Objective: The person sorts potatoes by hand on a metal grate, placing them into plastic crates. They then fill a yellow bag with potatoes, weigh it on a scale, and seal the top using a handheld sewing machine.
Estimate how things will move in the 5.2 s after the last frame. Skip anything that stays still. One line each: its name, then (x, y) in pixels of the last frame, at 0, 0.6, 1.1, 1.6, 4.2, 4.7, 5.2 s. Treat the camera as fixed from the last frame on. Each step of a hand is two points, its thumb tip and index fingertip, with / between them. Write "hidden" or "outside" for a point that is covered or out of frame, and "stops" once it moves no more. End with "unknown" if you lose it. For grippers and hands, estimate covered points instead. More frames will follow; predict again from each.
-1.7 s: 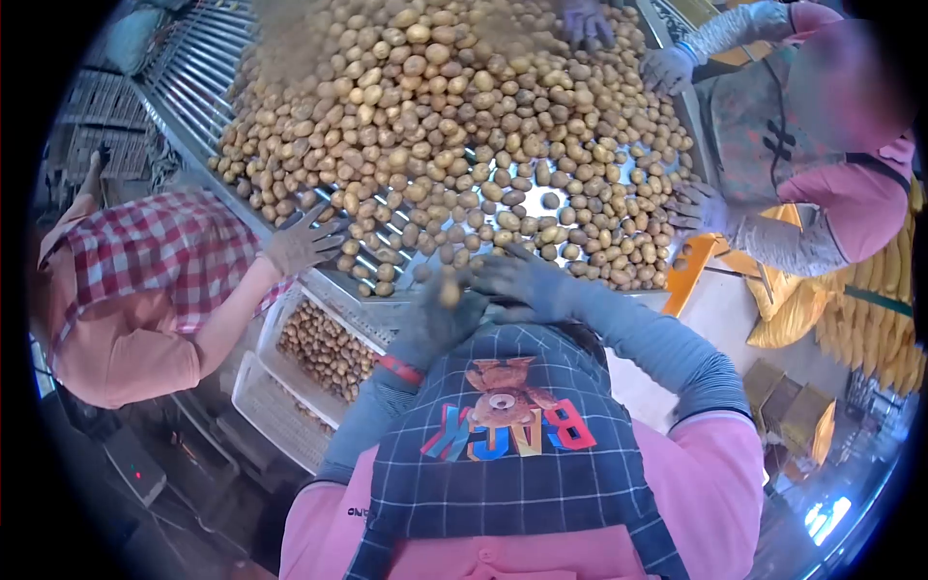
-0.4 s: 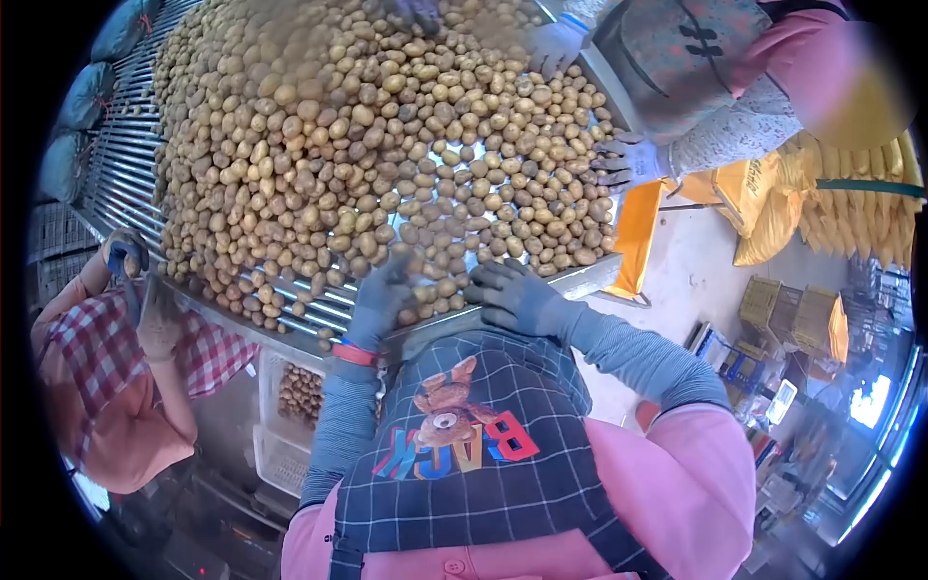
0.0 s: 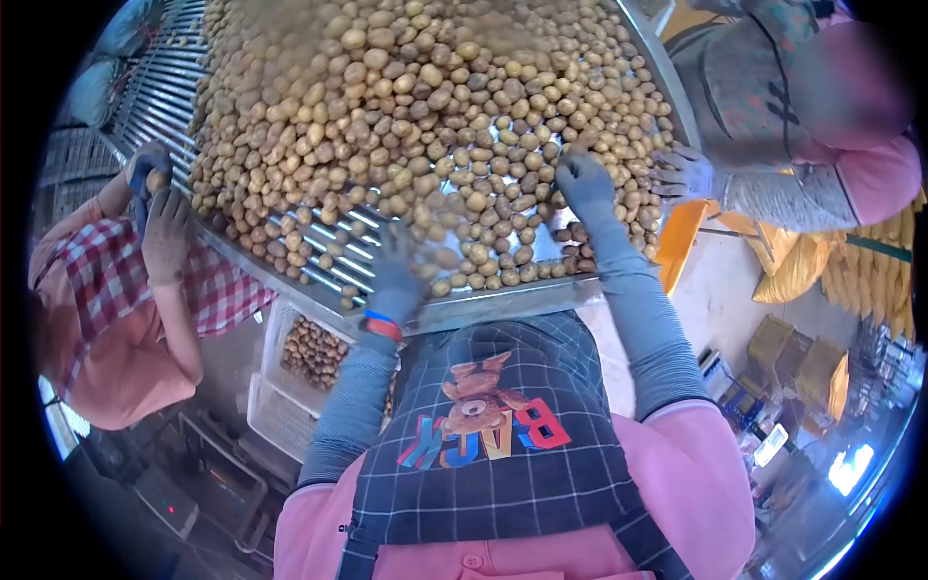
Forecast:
handful of yellow potatoes: hidden hidden hidden hidden (427, 296) (372, 317) (280, 466)
left hand: (413, 266)/(398, 226) (308, 318)/(337, 290) (312, 455)/(312, 447) (350, 252)/(331, 225) (469, 302)/(454, 257) (338, 301)/(360, 275) (293, 465)/(286, 453)
right hand: (551, 180)/(552, 166) (494, 216)/(491, 191) (504, 198)/(500, 177) (490, 257)/(476, 226) (463, 194)/(459, 173) (380, 294)/(364, 276) (377, 279)/(368, 272)

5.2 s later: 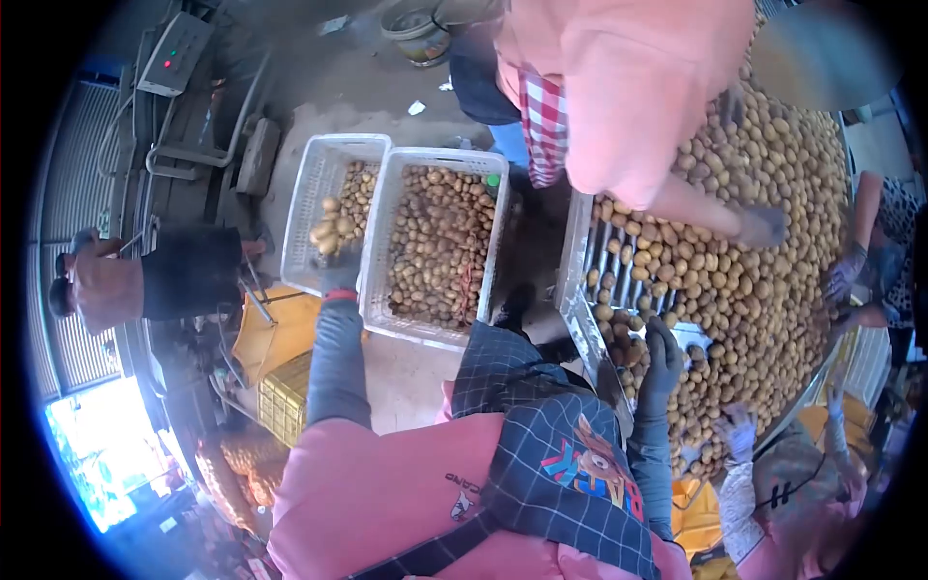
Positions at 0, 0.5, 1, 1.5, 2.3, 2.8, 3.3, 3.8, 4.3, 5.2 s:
left hand: (346, 248)/(347, 229) (617, 289)/(634, 254) (641, 392)/(662, 373) (636, 339)/(653, 311) (639, 340)/(656, 318) (631, 350)/(654, 329) (627, 339)/(639, 312) (641, 348)/(654, 341) (631, 380)/(652, 371) (660, 342)/(673, 317)
right hand: (656, 336)/(653, 323) (621, 377)/(639, 354) (648, 409)/(665, 393) (717, 331)/(731, 324) (693, 312)/(706, 303) (668, 401)/(676, 387) (673, 374)/(690, 364) (693, 436)/(694, 435) (673, 402)/(686, 387) (639, 451)/(648, 440)

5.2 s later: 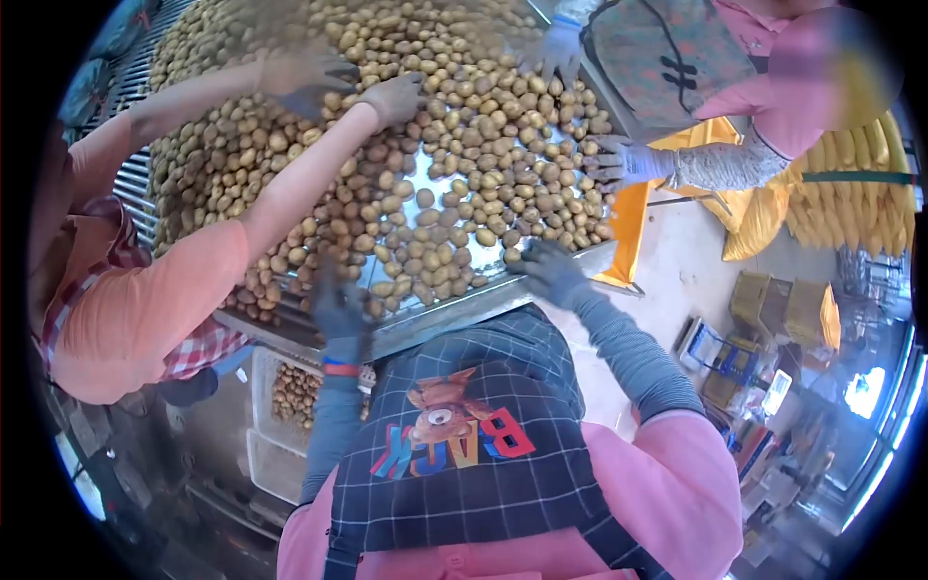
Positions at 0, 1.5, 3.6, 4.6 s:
left hand: (358, 283)/(338, 260) (375, 325)/(340, 306) (307, 378)/(300, 361) (401, 286)/(396, 247)
right hand: (525, 281)/(516, 265) (417, 253)/(415, 240) (485, 228)/(471, 212) (434, 136)/(432, 126)

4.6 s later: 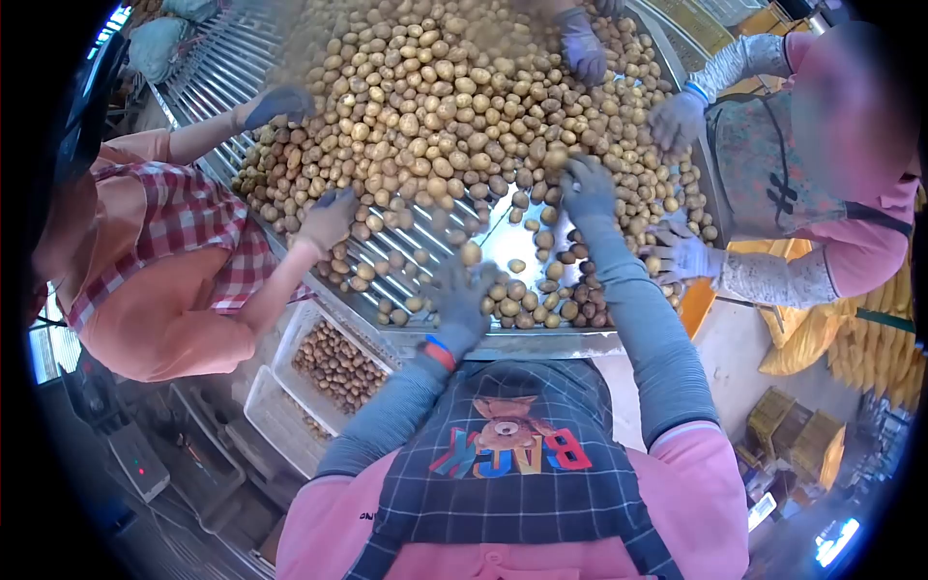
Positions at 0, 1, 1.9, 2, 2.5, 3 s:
left hand: (479, 305)/(489, 268) (432, 143)/(413, 124) (420, 338)/(438, 332) (408, 322)/(435, 320) (449, 217)/(440, 203) (456, 250)/(444, 238)
right hand: (560, 178)/(561, 167) (583, 317)/(577, 301) (496, 209)/(500, 195) (528, 233)/(531, 220) (582, 268)/(581, 254) (511, 238)/(514, 227)

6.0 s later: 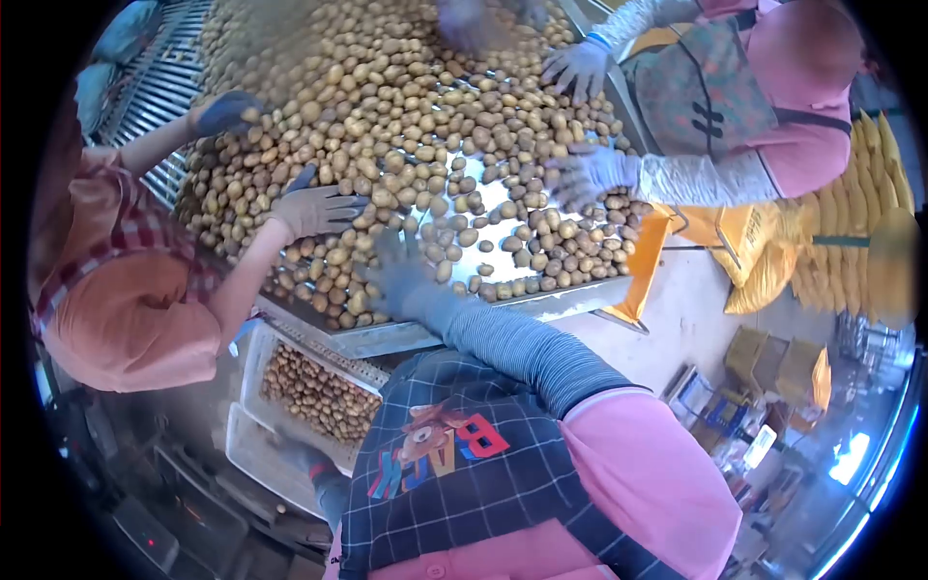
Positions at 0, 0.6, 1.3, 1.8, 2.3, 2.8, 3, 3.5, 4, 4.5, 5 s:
left hand: (278, 432)/(272, 423) (364, 239)/(346, 212) (340, 278)/(316, 258) (321, 231)/(293, 216) (381, 307)/(361, 278) (452, 336)/(451, 305) (338, 251)/(317, 234) (349, 258)/(336, 240) (416, 301)/(412, 268) (454, 320)/(439, 284) (399, 292)/(412, 280)
right hand: (368, 298)/(360, 269) (533, 310)/(523, 291) (429, 225)/(434, 207) (488, 165)/(497, 137) (498, 216)/(487, 192) (523, 222)/(516, 196) (428, 245)/(422, 236) (448, 177)/(453, 158) (481, 238)/(460, 228) (502, 254)/(480, 239) (414, 199)/(410, 190)

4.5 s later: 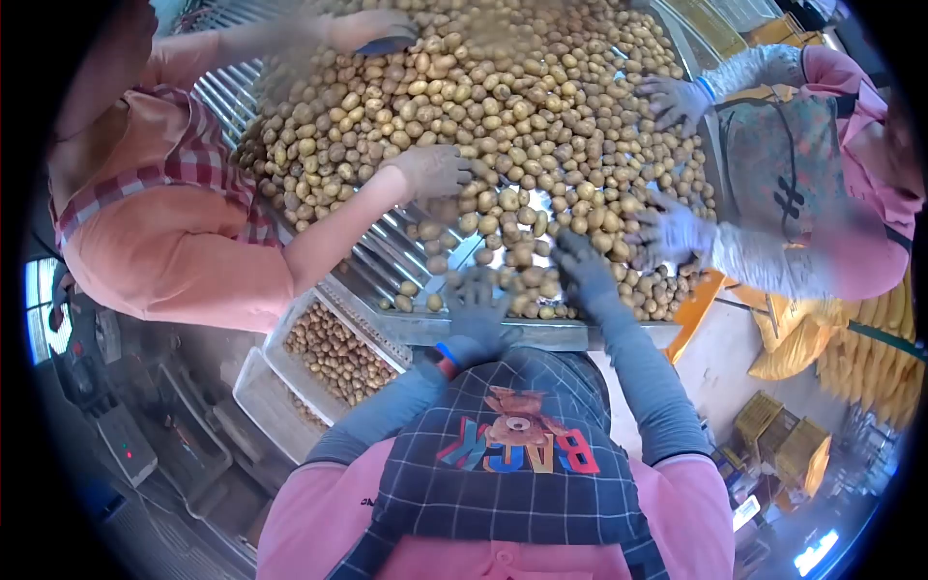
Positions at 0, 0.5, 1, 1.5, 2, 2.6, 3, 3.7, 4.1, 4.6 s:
small handful of brown potatoes: hidden hidden hidden hidden hidden hidden (471, 320) (403, 342) (400, 339) hidden
left hand: (512, 325)/(506, 286) (468, 286)/(482, 277) (419, 284)/(423, 256) (502, 323)/(532, 290) (514, 314)/(539, 283) (516, 291)/(536, 252) (465, 321)/(488, 278) (387, 323)/(410, 312) (364, 323)/(398, 302) (305, 466)/(303, 461)
right hand: (571, 272)/(555, 252) (500, 197)/(496, 187) (561, 235)/(559, 209) (550, 313)/(547, 292) (609, 311)/(609, 295) (668, 278)/(677, 270) (504, 313)/(501, 280) (485, 258)/(504, 234) (425, 318)/(419, 286) (403, 283)/(394, 264)

